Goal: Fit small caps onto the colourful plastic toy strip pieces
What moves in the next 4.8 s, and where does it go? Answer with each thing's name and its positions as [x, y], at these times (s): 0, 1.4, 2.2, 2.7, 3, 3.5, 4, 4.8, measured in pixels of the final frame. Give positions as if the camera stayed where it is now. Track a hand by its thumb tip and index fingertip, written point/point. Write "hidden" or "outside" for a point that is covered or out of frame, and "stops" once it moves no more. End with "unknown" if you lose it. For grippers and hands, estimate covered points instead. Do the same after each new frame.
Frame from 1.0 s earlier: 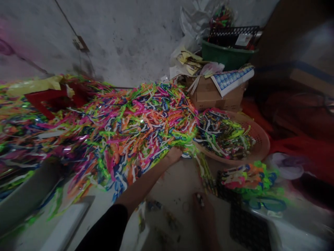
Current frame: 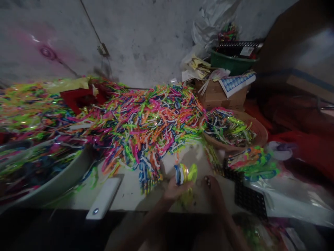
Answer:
small bunch of colourful plastic strips: [185, 174] outside outside outside outside outside [164, 242] outside
handful of small round caps: [208, 182] outside outside [219, 190] [223, 167] [214, 182] [197, 226] outside
left hand: [192, 183]/[188, 178] outside outside unknown
right hand: [205, 181]/[204, 177] outside outside [212, 189]/[212, 191] [219, 166]/[221, 167] [207, 183]/[209, 182] [179, 238]/[184, 214] outside

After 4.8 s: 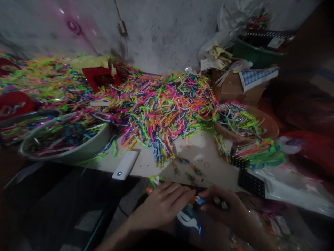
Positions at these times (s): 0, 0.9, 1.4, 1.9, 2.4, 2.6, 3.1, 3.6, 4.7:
small bunch of colourful plastic strips: [180, 206] [178, 209] [186, 207] [193, 206] [185, 195] [187, 204] [188, 209] [193, 205] [176, 182]
handful of small round caps: [220, 203] [216, 203] [226, 152] [228, 160] [215, 196] [215, 201] [219, 205] hidden hidden
left hand: [187, 202]/[195, 193] [189, 207]/[195, 204] unknown
right hand: [200, 207]/[198, 200] [211, 206]/[208, 206] [223, 150]/[225, 152] [223, 156]/[220, 160] [200, 199]/[196, 194] [201, 202]/[195, 194] [203, 208]/[202, 210] [210, 210]/[207, 214] [212, 165]/[211, 161]

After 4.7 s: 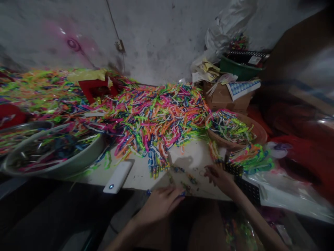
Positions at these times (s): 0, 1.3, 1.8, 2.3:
small bunch of colourful plastic strips: [170, 193] [176, 193] [190, 171] [219, 153]
left hand: [182, 198]/[184, 192] [184, 203]/[193, 193] [184, 189]/[188, 174] [147, 184]/[147, 176]
right hand: [206, 173]/[205, 169] [194, 203]/[195, 207] [207, 179]/[206, 181] [221, 159]/[222, 162]

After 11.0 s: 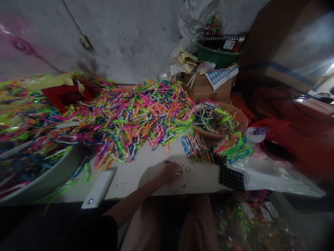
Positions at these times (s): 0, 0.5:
cluster of small loose coloured caps: [179, 171] [166, 167]
left hand: [182, 173]/[179, 169] [169, 170]/[169, 165]
right hand: [195, 223]/[197, 213] [192, 224]/[190, 216]

